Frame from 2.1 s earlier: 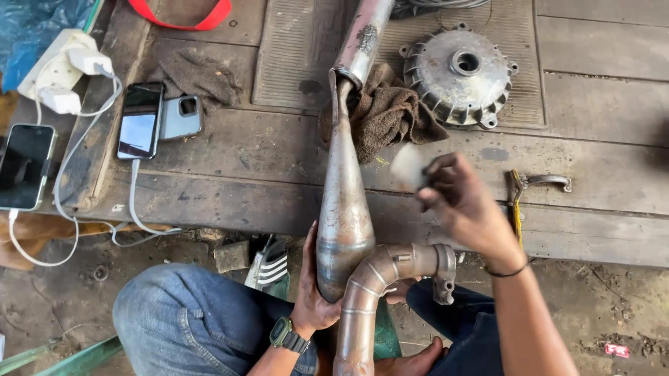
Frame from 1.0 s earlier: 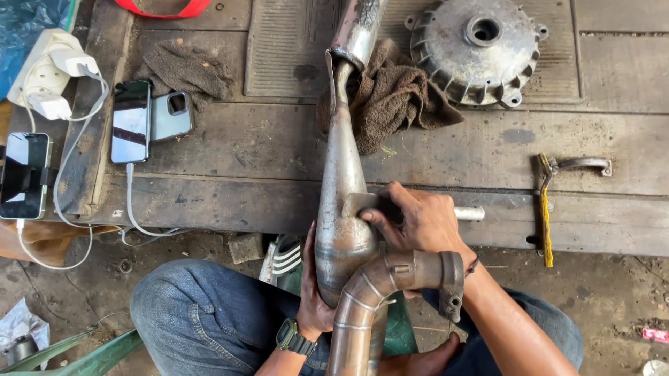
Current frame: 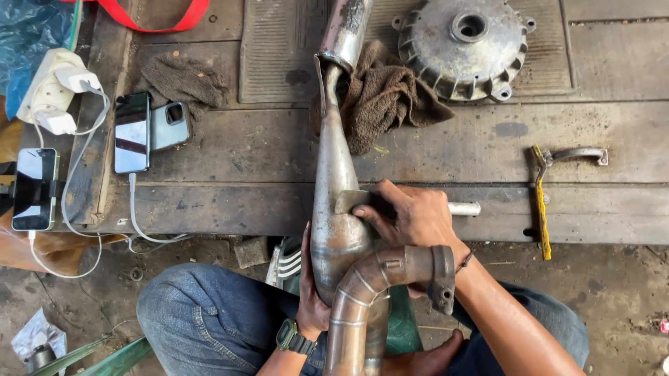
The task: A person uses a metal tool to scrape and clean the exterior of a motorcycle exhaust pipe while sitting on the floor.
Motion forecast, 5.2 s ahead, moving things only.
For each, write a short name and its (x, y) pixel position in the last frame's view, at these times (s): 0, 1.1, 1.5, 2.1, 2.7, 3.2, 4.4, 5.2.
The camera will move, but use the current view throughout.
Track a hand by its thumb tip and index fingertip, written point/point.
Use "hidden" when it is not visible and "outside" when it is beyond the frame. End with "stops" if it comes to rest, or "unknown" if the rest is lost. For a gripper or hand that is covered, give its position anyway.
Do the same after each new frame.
left hand: (346, 294)/(306, 227) (351, 299)/(305, 228) (352, 300)/(307, 229) (349, 293)/(306, 230) (347, 287)/(306, 228) (339, 279)/(305, 230) (357, 301)/(308, 229) (340, 281)/(307, 229)
right hand: (357, 212)/(384, 204) (360, 217)/(390, 206) (378, 200)/(379, 197) (358, 210)/(388, 205) (361, 215)/(392, 212) (364, 218)/(391, 209) (362, 216)/(395, 212) (364, 215)/(391, 208)

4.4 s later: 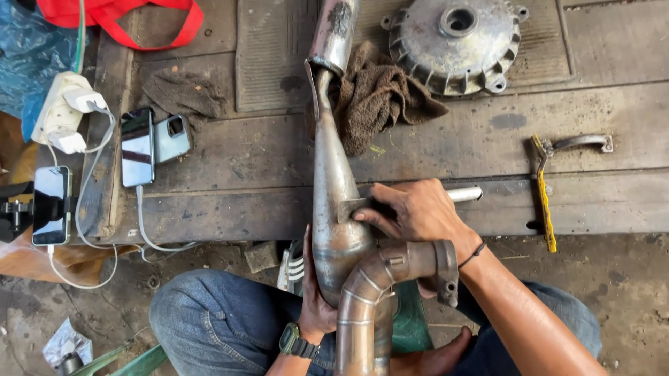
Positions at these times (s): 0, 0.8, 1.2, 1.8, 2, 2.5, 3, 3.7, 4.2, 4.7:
metal scraper with tubular handle: (408, 203) (410, 208) (409, 212) (406, 220) (404, 223) (406, 220) (410, 216) (411, 210) stops
left hand: (356, 301)/(306, 232) (339, 282)/(305, 232) (341, 283)/(299, 240) (358, 285)/(297, 230) (350, 285)/(296, 231) (337, 285)/(301, 237) (337, 284)/(304, 238) (340, 286)/(305, 237) (338, 284)/(304, 237) (344, 290)/(307, 236)

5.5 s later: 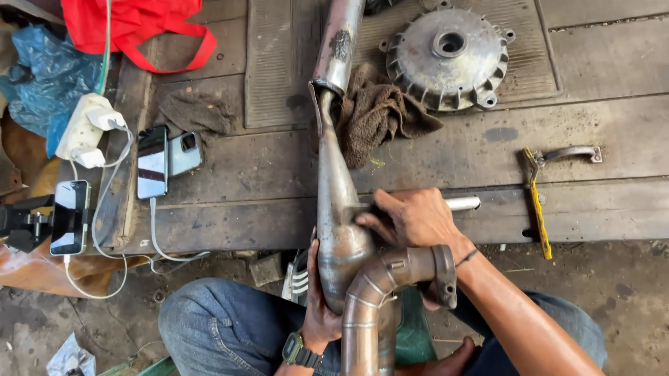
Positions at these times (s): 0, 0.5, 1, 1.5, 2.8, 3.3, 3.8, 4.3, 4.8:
metal scraper with tubular handle: (409, 209) (408, 210) (406, 212) (408, 222) (407, 225) (405, 222) (407, 224) (406, 225) (416, 218)
left hand: (360, 310)/(313, 241) (360, 312)/(314, 241) (359, 312)/(314, 242) (338, 289)/(310, 242) (356, 293)/(313, 241) (363, 295)/(311, 244) (369, 295)/(312, 245) (372, 294)/(309, 246) (362, 326)/(330, 250)
right hand: (358, 221)/(390, 214) (356, 223)/(388, 216) (355, 231)/(388, 222) (358, 230)/(389, 225) (360, 224)/(384, 225) (357, 223)/(382, 224) (360, 220)/(385, 219) (353, 228)/(377, 225) (371, 216)/(387, 203)

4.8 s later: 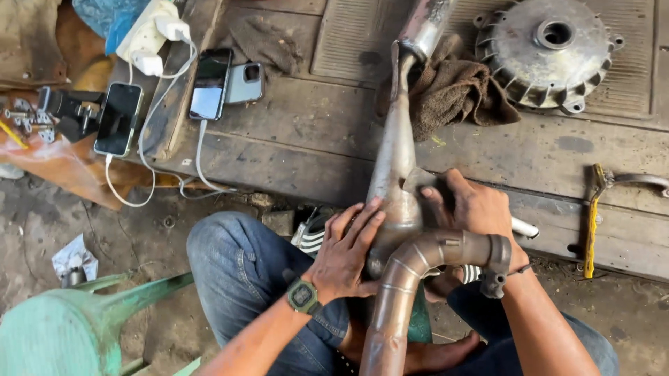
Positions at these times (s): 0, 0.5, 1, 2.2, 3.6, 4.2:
metal scraper with tubular handle: (473, 207) (476, 203) (473, 192) (476, 205) (481, 201) (483, 200)
left hand: (396, 292)/(383, 213) (401, 291)/(411, 232) (424, 275)/(421, 233) (400, 260)/(400, 234) (407, 264)/(404, 231) (408, 267)/(406, 232)
right hand: (427, 193)/(444, 186) (426, 200)/(446, 189) (435, 183)/(439, 176) (413, 200)/(440, 199) (413, 200)/(436, 199) (415, 199)/(433, 194)

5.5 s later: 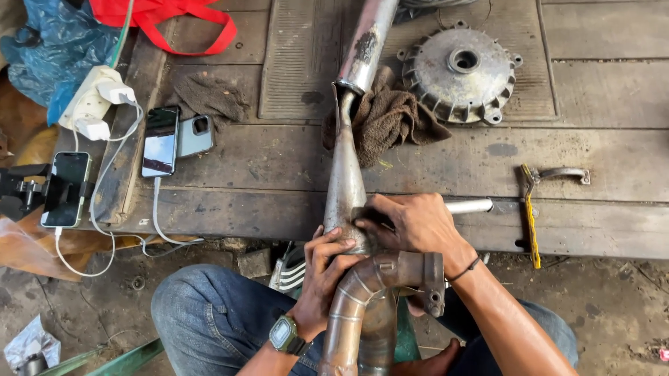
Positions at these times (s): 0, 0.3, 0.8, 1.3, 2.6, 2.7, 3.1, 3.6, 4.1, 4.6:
metal motorcycle exhaust pipe: (345, 214) (345, 213) (346, 215) (348, 215) (385, 201) stops
metal scraper with tubular handle: (420, 211) (418, 215) (459, 213) (470, 226) (444, 208) (442, 171) (432, 102) (429, 86) (440, 95) (439, 138)
left hand: (370, 293)/(363, 258) (372, 290)/(363, 256) (359, 282)/(349, 213) (377, 282)/(352, 250) (339, 225)/(323, 185) (340, 182)/(322, 149) (340, 120)/(332, 80) (341, 123)/(340, 69) (341, 121)/(341, 74) (342, 117)/(341, 80)
right hand: (359, 223)/(376, 214) (361, 231)/(380, 220) (404, 210)/(426, 203) (414, 224)/(429, 196) (413, 210)/(415, 166) (417, 176)/(418, 130) (388, 100)/(388, 80) (378, 88)/(375, 74) (378, 97)/(378, 77) (413, 138)/(409, 99)

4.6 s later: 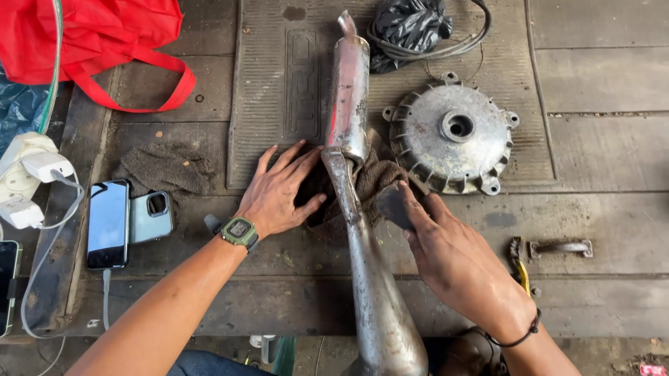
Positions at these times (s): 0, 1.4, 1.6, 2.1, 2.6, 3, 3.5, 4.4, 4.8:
metal scraper with tubular handle: (439, 238) (380, 240) (442, 256) (434, 288) (434, 271) (427, 271) (423, 263) (404, 250) (406, 247)
right hand: (410, 237)/(402, 186) (394, 262)/(397, 234) (418, 253)/(426, 239) (395, 263)/(412, 252) (393, 247)/(411, 241) (393, 251)/(406, 240) (389, 247)/(402, 236) (373, 233)/(383, 219) (372, 229)/(386, 215)

